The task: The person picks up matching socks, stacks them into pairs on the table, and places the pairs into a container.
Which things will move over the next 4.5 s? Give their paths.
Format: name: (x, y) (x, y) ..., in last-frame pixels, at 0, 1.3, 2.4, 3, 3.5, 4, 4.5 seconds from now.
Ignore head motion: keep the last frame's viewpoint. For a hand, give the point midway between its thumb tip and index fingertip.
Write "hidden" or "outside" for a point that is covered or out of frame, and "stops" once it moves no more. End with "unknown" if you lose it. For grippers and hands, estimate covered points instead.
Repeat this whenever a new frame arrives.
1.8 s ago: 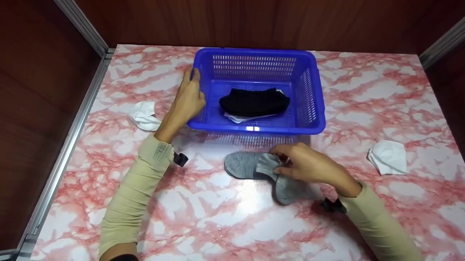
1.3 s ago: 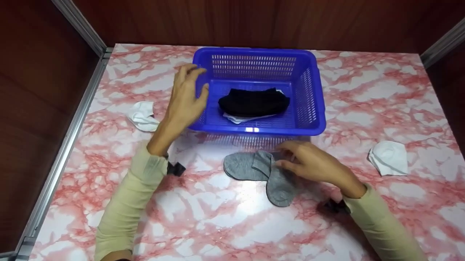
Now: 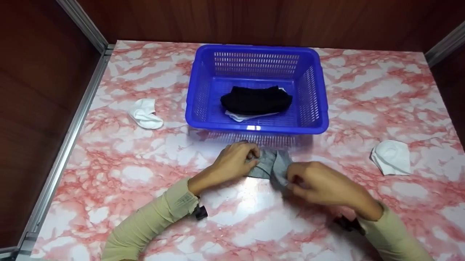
gray ankle sock: (276, 165) (261, 166) (263, 159) (256, 161) (256, 162) (260, 163) (264, 160)
left hand: (262, 157) (238, 147) (246, 151) (237, 150) (259, 154) (256, 147) (261, 159)
right hand: (294, 184) (297, 170) (293, 160) (287, 159) (268, 162) (267, 156) (274, 153)

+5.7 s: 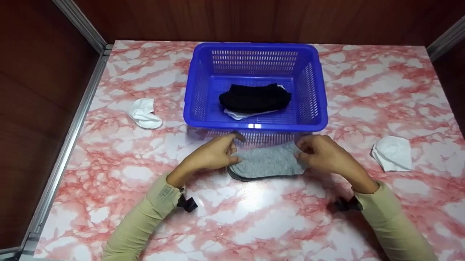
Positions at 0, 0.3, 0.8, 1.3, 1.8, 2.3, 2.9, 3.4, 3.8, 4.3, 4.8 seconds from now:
gray ankle sock: (267, 160) (264, 163) (262, 166) (262, 164) (264, 161) (268, 146) (271, 121) (269, 104) (264, 100) (259, 94) (256, 94)
gray ankle sock: (254, 178) (254, 178) (264, 169) (261, 166) (265, 163) (266, 149) (270, 123) (268, 107) (263, 103) (259, 96) (256, 96)
left hand: (246, 149) (242, 155) (240, 164) (239, 154) (240, 153) (239, 134) (243, 110) (242, 96) (239, 94) (240, 85) (234, 88)
right hand: (302, 154) (297, 157) (293, 158) (290, 153) (295, 154) (301, 141) (304, 116) (302, 99) (292, 91) (282, 83) (284, 85)

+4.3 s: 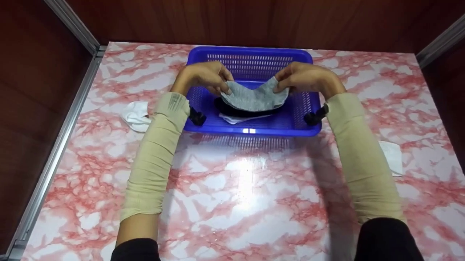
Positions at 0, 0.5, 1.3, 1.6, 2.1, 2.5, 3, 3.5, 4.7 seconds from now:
white ankle sock: (136, 117) (136, 117) (136, 117) (136, 117) (136, 117) (136, 117) (136, 117) (136, 117) (164, 144)
left hand: (235, 89) (229, 92) (228, 97) (228, 96) (227, 91) (226, 59) (192, 52) (160, 85) (168, 121)
right hand: (277, 88) (279, 90) (277, 96) (276, 94) (279, 80) (301, 62) (306, 68) (309, 74) (307, 75)

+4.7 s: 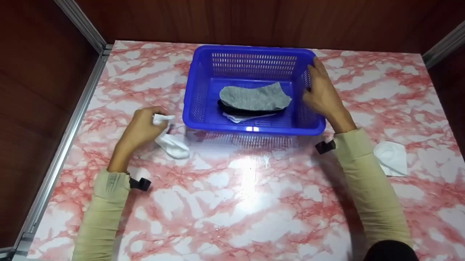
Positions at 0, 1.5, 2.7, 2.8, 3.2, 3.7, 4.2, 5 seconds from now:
white ankle sock: (169, 141) (249, 172) (253, 165) (254, 166) (256, 171) (255, 165) stops
left hand: (173, 119) (238, 155) (232, 151) (232, 154) (233, 161) (239, 174) (238, 164) (234, 163)
right hand: (311, 75) (316, 100) (288, 161) (289, 165) (290, 178) (284, 177) (286, 169) (283, 166)

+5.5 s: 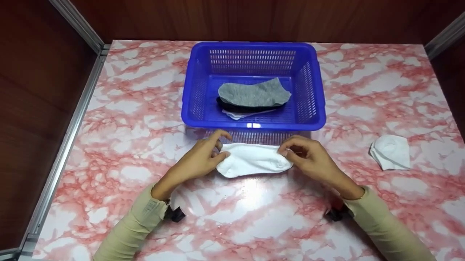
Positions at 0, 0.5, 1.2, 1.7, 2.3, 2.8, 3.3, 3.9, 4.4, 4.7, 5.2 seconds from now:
white ankle sock: (390, 152) (390, 152) (390, 152) (390, 152) (390, 152) (390, 152) (385, 152) (374, 156) (346, 154) (319, 159) (273, 167)
left hand: (235, 146) (234, 157) (233, 156) (234, 154) (225, 108) (201, 72) (204, 74) (196, 76) stops
right hand: (285, 150) (280, 159) (282, 163) (288, 159) (336, 142) (378, 130) (398, 141) (382, 143) (355, 141) (330, 144) (282, 154)

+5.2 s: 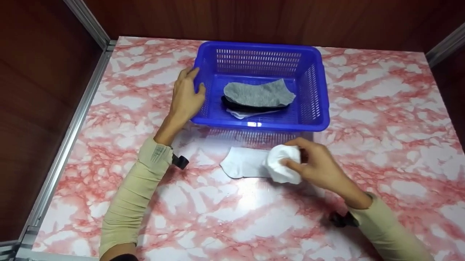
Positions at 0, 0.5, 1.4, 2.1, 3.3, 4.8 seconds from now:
white ankle sock: (283, 164) (260, 168) (262, 170) (264, 167) (267, 160) (259, 164)
left hand: (203, 73) (230, 96) (251, 166) (237, 162) (244, 164) (238, 155)
right hand: (286, 154) (264, 158) (266, 154) (294, 171) (292, 174) (287, 161)

